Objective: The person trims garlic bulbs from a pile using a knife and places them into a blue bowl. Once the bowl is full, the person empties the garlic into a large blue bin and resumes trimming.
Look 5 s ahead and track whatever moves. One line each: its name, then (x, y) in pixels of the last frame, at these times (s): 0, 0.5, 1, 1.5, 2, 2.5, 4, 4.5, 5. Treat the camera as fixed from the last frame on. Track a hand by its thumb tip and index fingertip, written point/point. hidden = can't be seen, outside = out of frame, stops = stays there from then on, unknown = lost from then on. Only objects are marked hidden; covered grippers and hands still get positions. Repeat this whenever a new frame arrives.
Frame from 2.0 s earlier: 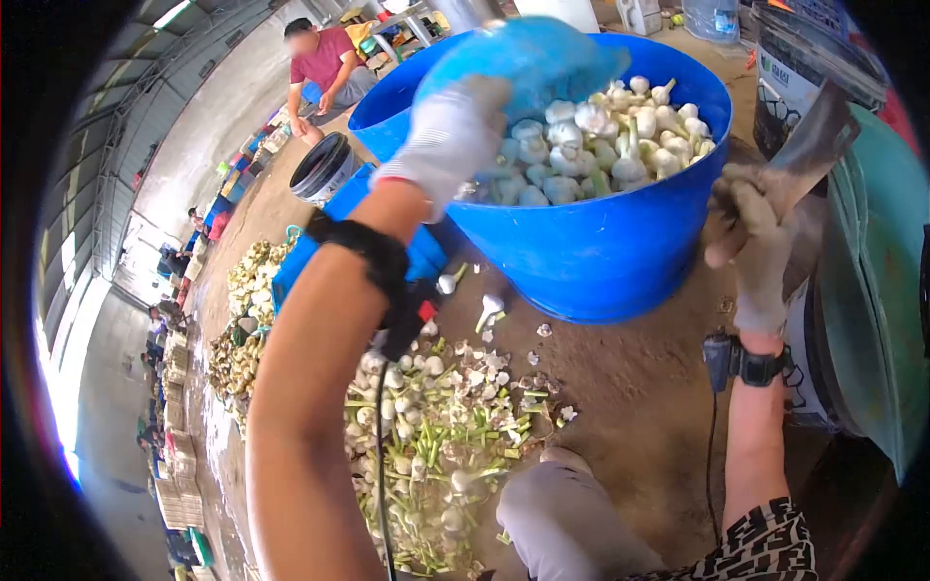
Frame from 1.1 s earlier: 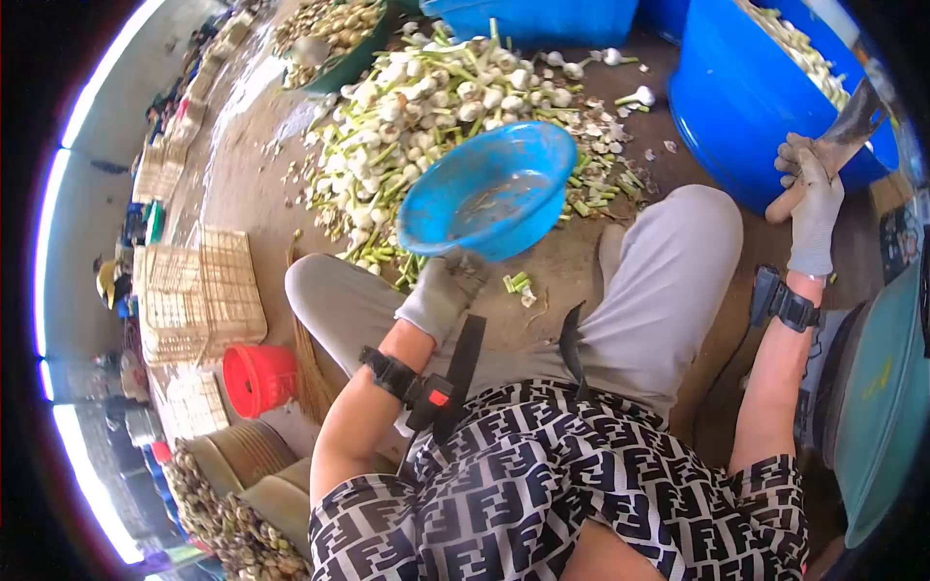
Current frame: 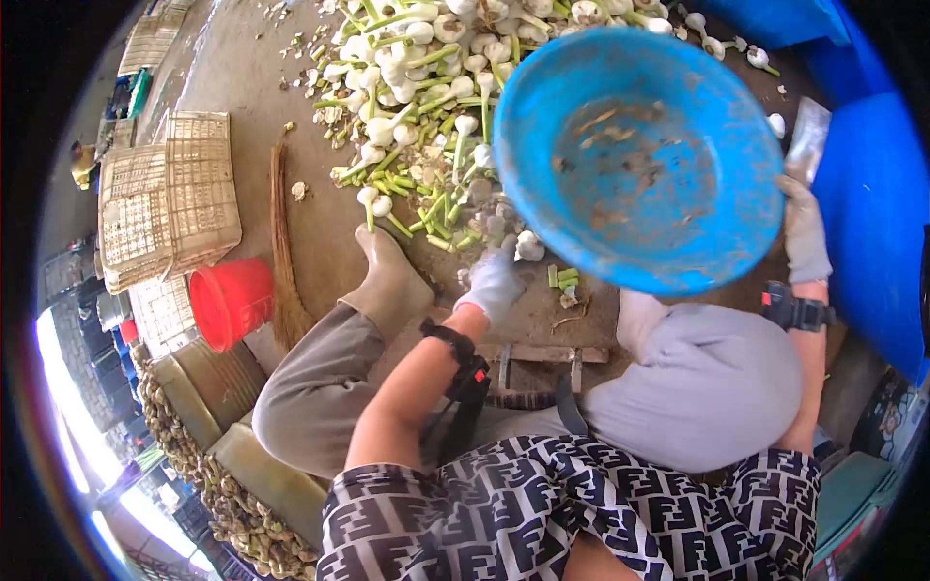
blue plastic bowl: (636, 163) (739, 148) (678, 143) (530, 291) stops
wooden-handled knife: (801, 157) (847, 241) (835, 198) (590, 193) (514, 137) (627, 147) (639, 157) (606, 145) (542, 152)
garlic bulb with stalk: (529, 247) (535, 201) (521, 122) (525, 126) (525, 126) (525, 126) (525, 126) (532, 147) (501, 140)
garlic bulb with stalk: hidden hidden hidden (383, 137) (438, 142) (496, 151) (529, 310) stops
left hand: (534, 277)/(521, 236) (536, 258)/(544, 224) (501, 93)/(494, 82) (362, 113)/(381, 123) (481, 119)/(492, 135) (506, 109)/(514, 113) (522, 122)/(516, 128) (538, 110)/(548, 122) (501, 114)/(520, 117)
right hand: (781, 180)/(767, 169) (827, 234)/(819, 225) (803, 216)/(797, 195) (609, 237)/(603, 212) (554, 150)/(555, 140) (624, 154)/(625, 152) (634, 169)/(639, 163) (603, 148)/(604, 143) (582, 166)/(582, 156)

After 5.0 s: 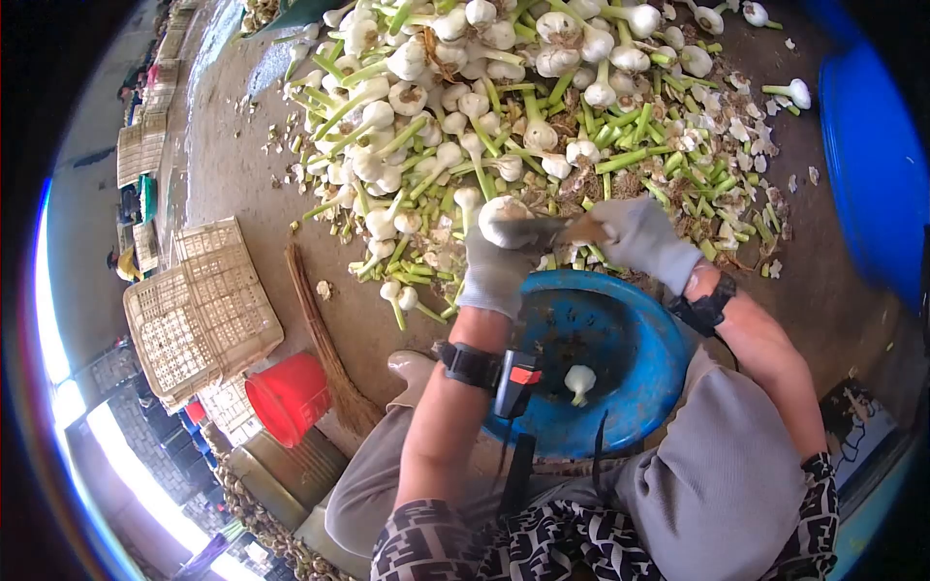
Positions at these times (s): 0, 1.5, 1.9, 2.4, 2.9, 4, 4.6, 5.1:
wooden-handled knife: (552, 231) (612, 181) (612, 193) (641, 200) (532, 240) (644, 203) (642, 205) (532, 243)
garlic bulb with stalk: (504, 221) (545, 388) stops
garlic bulb with stalk: hidden hidden (352, 229) (503, 242) (527, 213) (603, 357) stops
garlic bulb with stalk: hidden hidden hidden hidden hidden (361, 158) (505, 230) (532, 208)
left hand: (492, 204)/(516, 198) (398, 216)/(380, 201) (366, 222)/(370, 219) (496, 207)/(519, 211) (557, 233)/(549, 218) (388, 172)/(355, 152) (504, 200)/(509, 200) (558, 217)/(553, 206)
right hand: (602, 236)/(600, 221) (632, 218)/(635, 202) (624, 219)/(624, 206) (638, 207)/(636, 202) (585, 245)/(583, 224) (643, 215)/(644, 201) (640, 213)/(639, 206) (586, 242)/(585, 222)

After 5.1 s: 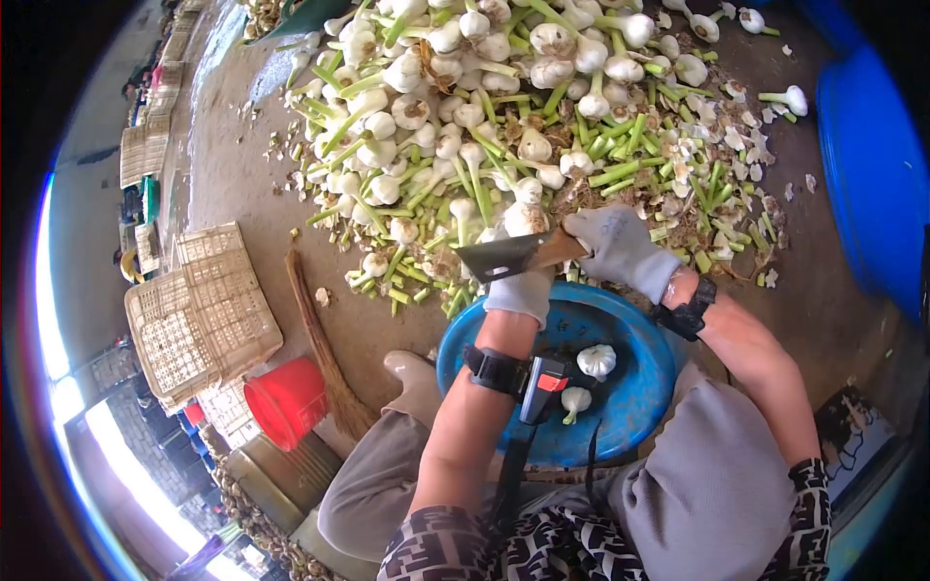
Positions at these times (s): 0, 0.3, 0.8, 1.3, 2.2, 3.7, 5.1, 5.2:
wooden-handled knife: (523, 254) (550, 240) (620, 209) (629, 208) (507, 228) (576, 167) (619, 220) (551, 247)
garlic bulb with stalk: (525, 219) (536, 220) (538, 241) (555, 343) (514, 375) stops
garlic bulb with stalk: hidden hidden hidden hidden (498, 205) (573, 233) (508, 231) (516, 223)
left hand: (551, 228)/(546, 218) (564, 245)/(553, 237) (541, 219)/(548, 217) (476, 261)/(477, 244) (515, 230)/(517, 214) (569, 203)/(585, 199) (483, 205)/(504, 203) (509, 214)/(526, 210)
right hand: (577, 254)/(576, 233) (590, 242)/(583, 221) (617, 219)/(612, 205) (651, 240)/(653, 229) (559, 235)/(560, 222) (591, 218)/(581, 204) (627, 233)/(632, 224) (596, 253)/(599, 237)

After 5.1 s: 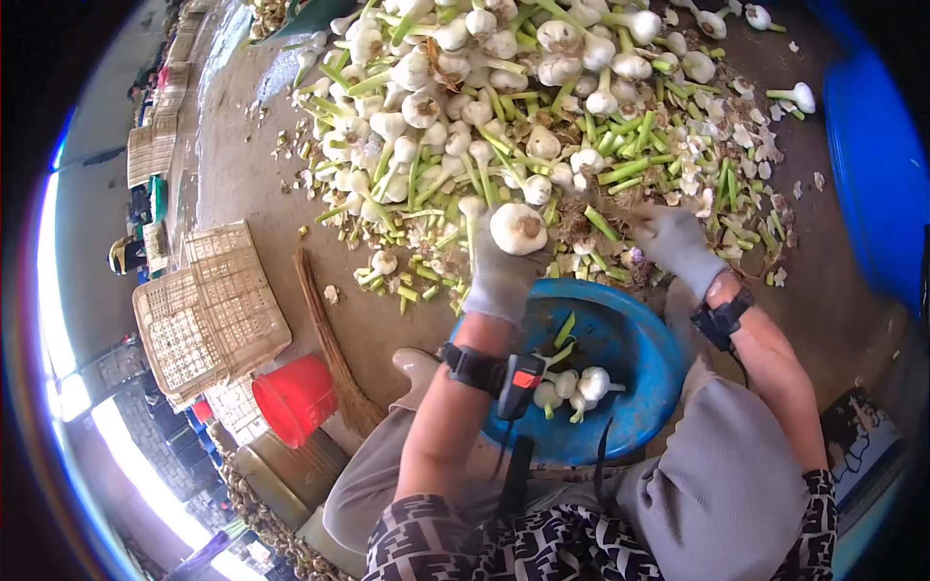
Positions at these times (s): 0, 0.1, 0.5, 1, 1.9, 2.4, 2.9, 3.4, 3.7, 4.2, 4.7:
wooden-handled knife: (628, 218) (560, 244) (559, 244) (660, 199) (518, 230) (669, 196) (619, 135) (639, 193) (631, 192) (536, 216) (545, 217)
garlic bulb with stalk: (517, 228) (524, 220) (546, 215) (541, 361) (541, 343) stops
garlic bulb with stalk: hidden hidden hidden hidden (517, 216) (538, 253) (598, 208) (595, 334) (614, 368) stops
garlic bulb with stalk: hidden hidden hidden hidden hidden hidden hidden hidden (401, 135) (530, 194) (540, 196)
left hand: (492, 202)/(513, 201) (518, 211)/(535, 207) (570, 234)/(570, 223) (483, 276)/(493, 271) (539, 242)/(528, 212) (575, 268)/(554, 234) (596, 222)/(592, 200) (464, 179)/(441, 155) (413, 147)/(398, 152) (542, 233)/(547, 214) (564, 246)/(567, 228)
right hand: (636, 230)/(641, 221) (606, 251)/(608, 234) (603, 238)/(592, 214) (653, 213)/(658, 200) (576, 238)/(574, 226) (673, 207)/(674, 206) (603, 201)/(595, 193) (656, 234)/(659, 225) (652, 229)/(658, 218) (588, 233)/(593, 218) (600, 221)/(602, 208)

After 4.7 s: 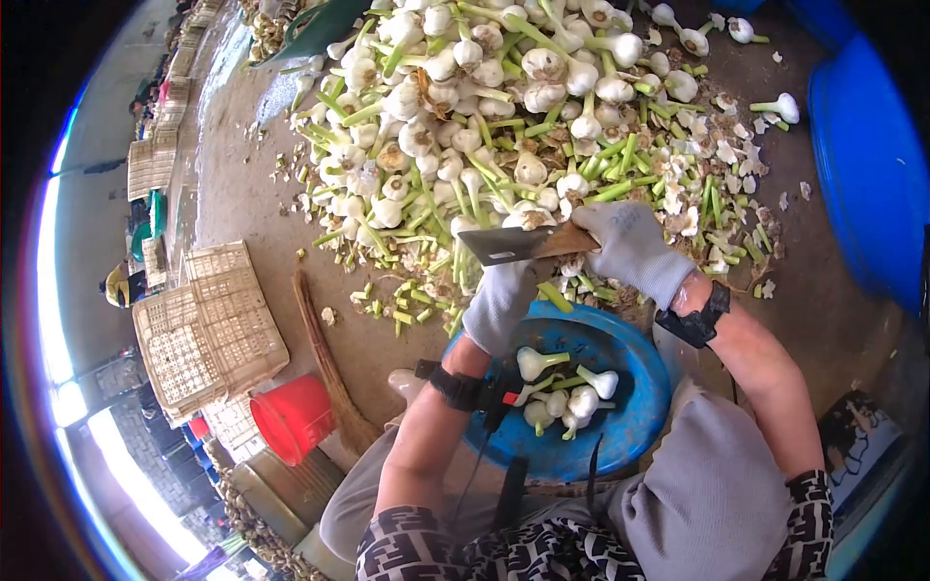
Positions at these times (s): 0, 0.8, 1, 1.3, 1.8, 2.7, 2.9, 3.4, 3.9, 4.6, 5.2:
wooden-handled knife: (529, 243) (596, 159) (598, 213) (635, 210) (637, 213) (565, 253) (668, 183) (625, 204) (671, 192) (578, 211) (567, 260)
garlic bulb with stalk: (527, 221) (585, 237) (568, 246) (572, 331) (607, 364) stops
garlic bulb with stalk: hidden hidden hidden hidden (448, 141) (549, 239) (539, 253) (597, 260) (560, 353) stops
garlic bulb with stalk: hidden hidden hidden hidden hidden hidden hidden (546, 65) (546, 65) (595, 270) (560, 228)
left hand: (549, 270)/(552, 253) (564, 216)/(590, 215) (557, 221)/(568, 218) (539, 275)/(540, 233) (473, 150)/(461, 138) (575, 283)/(575, 264) (584, 273)/(578, 232) (610, 233)/(620, 231) (525, 111)/(533, 110) (603, 238)/(600, 245) (582, 243)/(577, 224)
right hand: (582, 245)/(583, 232) (585, 218)/(579, 210) (598, 227)/(587, 215) (653, 251)/(653, 250) (635, 231)/(642, 222) (607, 258)/(606, 242) (658, 218)/(659, 224) (634, 221)/(628, 209) (681, 233)/(683, 226) (635, 228)/(631, 218) (620, 265)/(621, 247)

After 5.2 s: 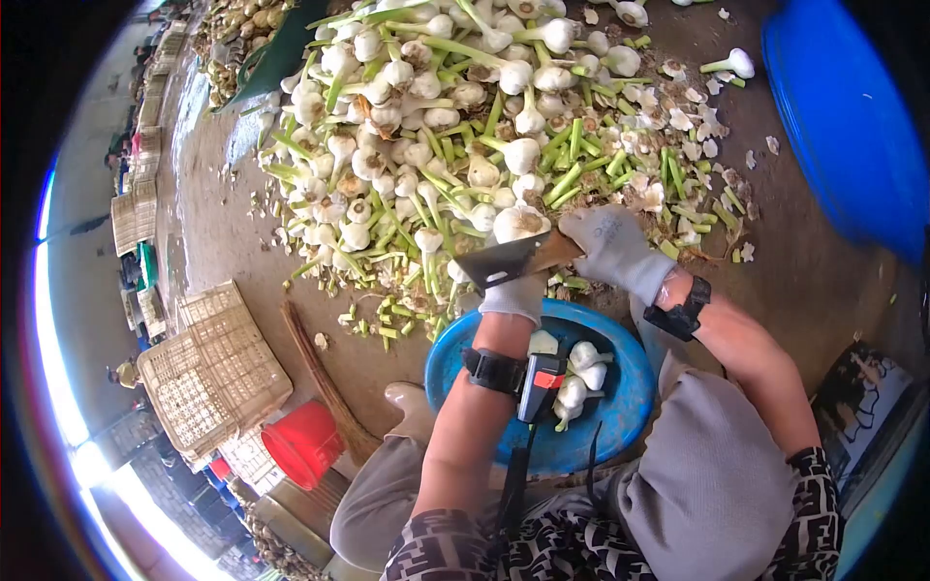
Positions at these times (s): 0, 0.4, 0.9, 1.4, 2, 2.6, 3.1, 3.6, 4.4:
wooden-handled knife: (520, 257) (548, 251) (634, 199) (585, 202) (553, 231) (568, 157) (592, 183) (563, 232) (484, 265)
garlic bulb with stalk: (519, 225) (536, 231) (584, 364) (559, 366) stops
garlic bulb with stalk: (522, 154) (522, 154) (522, 154) (549, 194) (544, 230) (562, 244) (508, 354) stops
garlic bulb with stalk: hidden hidden hidden hidden hidden hidden hidden (437, 278) (487, 242)
left hand: (541, 237)/(535, 219) (556, 241)/(556, 240) (521, 210)/(531, 180) (553, 218)/(546, 197) (564, 260)/(559, 235) (562, 222)/(574, 222) (412, 249)/(386, 222) (439, 274)/(441, 260) (485, 250)/(492, 239)
right hand: (575, 254)/(573, 236) (594, 248)/(586, 229) (634, 209)/(642, 203) (609, 234)/(612, 224) (593, 231)/(591, 218) (571, 215)/(561, 209) (615, 224)/(616, 223) (561, 239)/(561, 233) (530, 260)/(526, 244)

